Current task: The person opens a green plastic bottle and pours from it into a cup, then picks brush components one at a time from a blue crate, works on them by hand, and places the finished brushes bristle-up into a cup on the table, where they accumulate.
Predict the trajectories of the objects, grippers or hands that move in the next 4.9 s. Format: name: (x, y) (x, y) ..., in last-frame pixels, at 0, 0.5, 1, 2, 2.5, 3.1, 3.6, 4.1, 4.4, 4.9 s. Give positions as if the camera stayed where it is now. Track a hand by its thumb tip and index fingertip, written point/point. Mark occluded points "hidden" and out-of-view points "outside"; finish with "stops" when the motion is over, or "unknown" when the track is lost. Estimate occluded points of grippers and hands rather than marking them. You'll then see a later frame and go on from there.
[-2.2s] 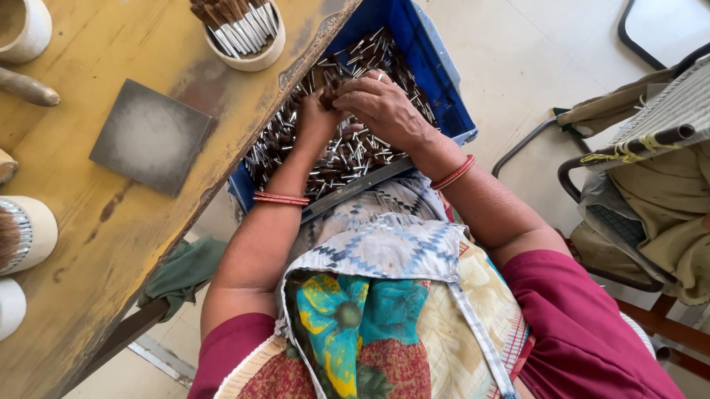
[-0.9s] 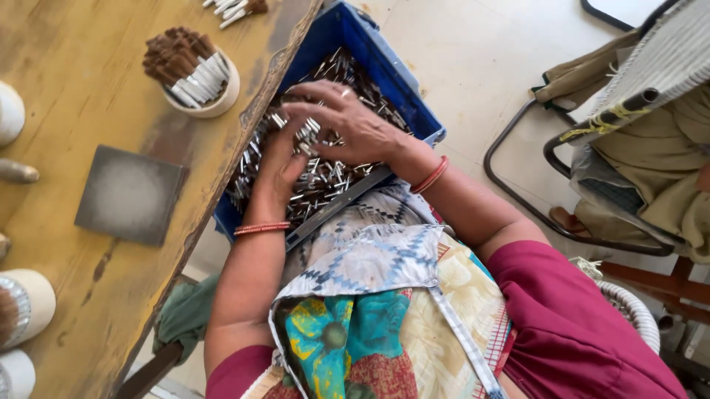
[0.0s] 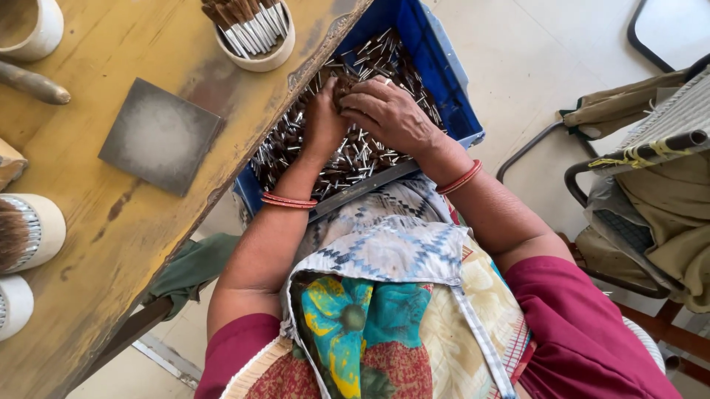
bunch of small brown-bristled brush heads: (342, 94) (340, 90) (348, 114) (365, 100) (359, 102) (345, 85) (378, 103) (348, 101) (345, 103) (372, 103)
left hand: (357, 101)/(349, 86) (351, 81)/(354, 72) (367, 111)/(364, 83) (383, 111)/(366, 57) (375, 108)/(366, 66) (365, 83)/(367, 75) (392, 109)/(381, 55) (376, 118)/(375, 91) (376, 116)/(375, 92) (381, 114)/(354, 35)
right hand: (347, 116)/(344, 94) (362, 95)/(364, 83) (346, 141)/(328, 78) (368, 82)/(365, 74) (372, 101)/(367, 80) (374, 112)/(375, 95) (377, 76)/(377, 76) (351, 142)/(342, 82) (356, 142)/(335, 86) (353, 126)/(367, 72)

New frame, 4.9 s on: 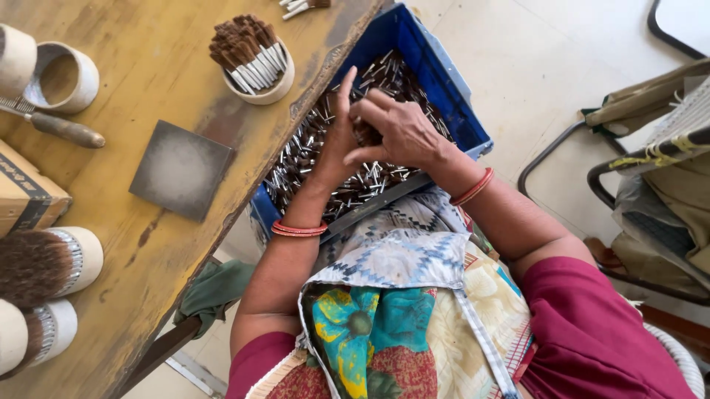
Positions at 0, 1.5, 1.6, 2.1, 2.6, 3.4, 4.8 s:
bunch of small brown-bristled brush heads: hidden hidden hidden hidden (363, 133) (338, 124) (328, 123)
left hand: (376, 139)/(343, 72) (317, 195)/(324, 149) (315, 200)/(336, 155) (342, 177)/(337, 136) (382, 150)/(374, 131) (366, 139)/(357, 122) (350, 121)/(356, 122)
right hand: (348, 155)/(357, 103) (339, 68)/(333, 47) (375, 97)/(384, 97) (386, 133)/(386, 130) (376, 142)/(363, 118) (357, 123)/(352, 113) (365, 114)/(357, 107)

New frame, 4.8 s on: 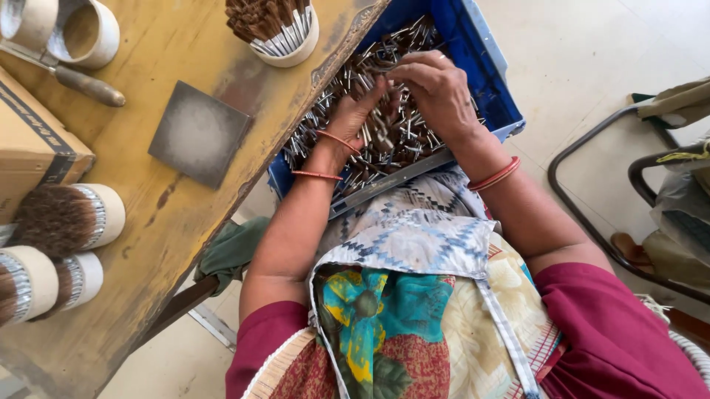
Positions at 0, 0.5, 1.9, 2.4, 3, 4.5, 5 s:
bunch of small brown-bristled brush heads: (359, 86) (372, 101) (375, 100) (355, 79) (360, 98) (365, 92) (357, 91)
left hand: (384, 86)/(389, 87) (391, 108)/(383, 95) (396, 110)/(399, 87) (374, 79)/(384, 78) (357, 68)/(373, 77) (387, 96)/(386, 80) (385, 102)/(385, 85)
right hand: (401, 77)/(394, 69) (387, 101)/(379, 97) (368, 134)/(356, 65) (391, 85)/(382, 72) (376, 105)/(369, 93) (381, 107)/(384, 67) (383, 110)/(374, 92)

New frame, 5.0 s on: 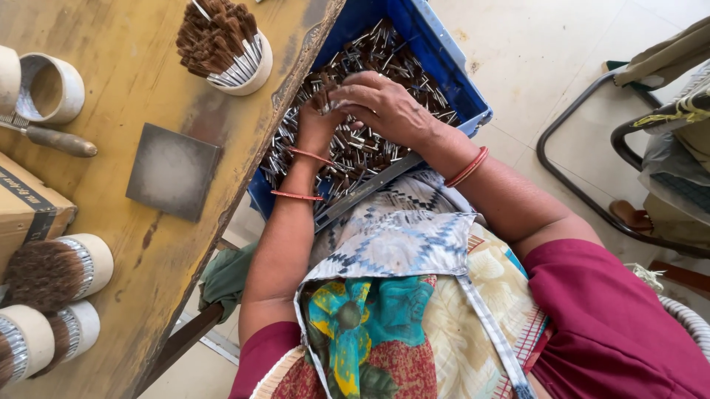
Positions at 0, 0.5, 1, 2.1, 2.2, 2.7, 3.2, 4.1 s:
left hand: (352, 106)/(350, 90) (353, 111)/(350, 96) (354, 106)/(346, 98) (330, 88)/(342, 85) (343, 97)/(344, 83) (353, 98)/(344, 86) (340, 92)/(339, 84) (361, 100)/(358, 90)
right hand: (347, 116)/(335, 100) (342, 115)/(330, 94) (349, 105)/(340, 87) (332, 134)/(328, 113) (333, 146)/(315, 110) (341, 116)/(337, 102) (349, 99)/(347, 90) (364, 80)/(360, 72)

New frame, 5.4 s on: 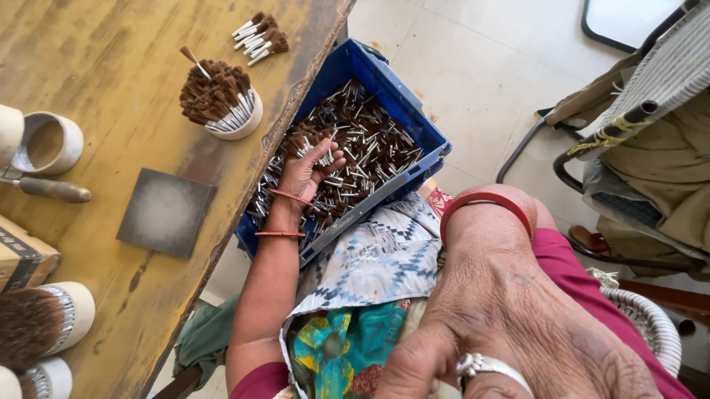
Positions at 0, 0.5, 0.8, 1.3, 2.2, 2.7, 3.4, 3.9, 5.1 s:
left hand: (325, 142)/(328, 138) (320, 143)/(323, 139) (322, 142)/(325, 139) (322, 147)/(325, 143) (333, 147)/(329, 136) (326, 145)/(324, 139) (316, 137)/(320, 133) (340, 156)/(332, 128) (313, 130)/(318, 129)
right hand: (476, 261)/(460, 264) (565, 352)/(565, 371) (596, 378)/(609, 396) (606, 383)/outside (348, 129)/(350, 147) (331, 143)/(328, 136) (337, 147)/(336, 138) (333, 183)/(306, 131) (334, 160)/(325, 142)

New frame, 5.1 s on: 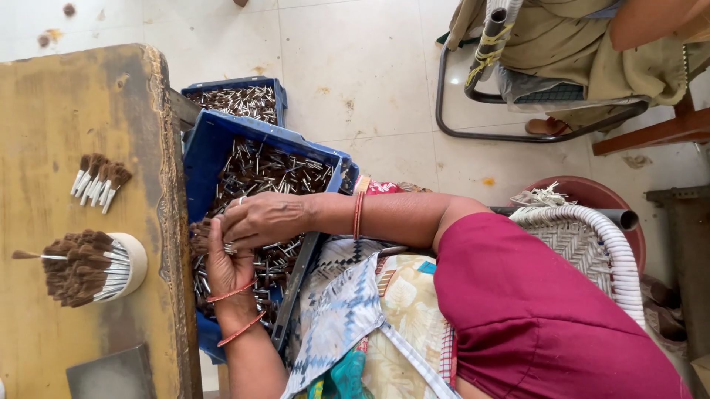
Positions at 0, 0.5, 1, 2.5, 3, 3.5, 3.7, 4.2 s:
bunch of small brown-bristled brush heads: (213, 238) (231, 248) (237, 224) (215, 227) (228, 234) (213, 252) (160, 258) (74, 270)
left hand: (212, 223)/(221, 215) (252, 230)/(243, 212) (252, 220)/(240, 214) (236, 218)/(232, 209) (251, 228)/(237, 204) (235, 234)/(175, 209) (215, 277)/(112, 254) (130, 270)/outside
right hand: (241, 245)/(221, 237) (259, 259)/(205, 243) (224, 233)/(210, 227) (224, 233)/(213, 229) (246, 264)/(186, 250) (215, 286)/(194, 253) (138, 263)/(149, 248) (41, 288)/(49, 267)

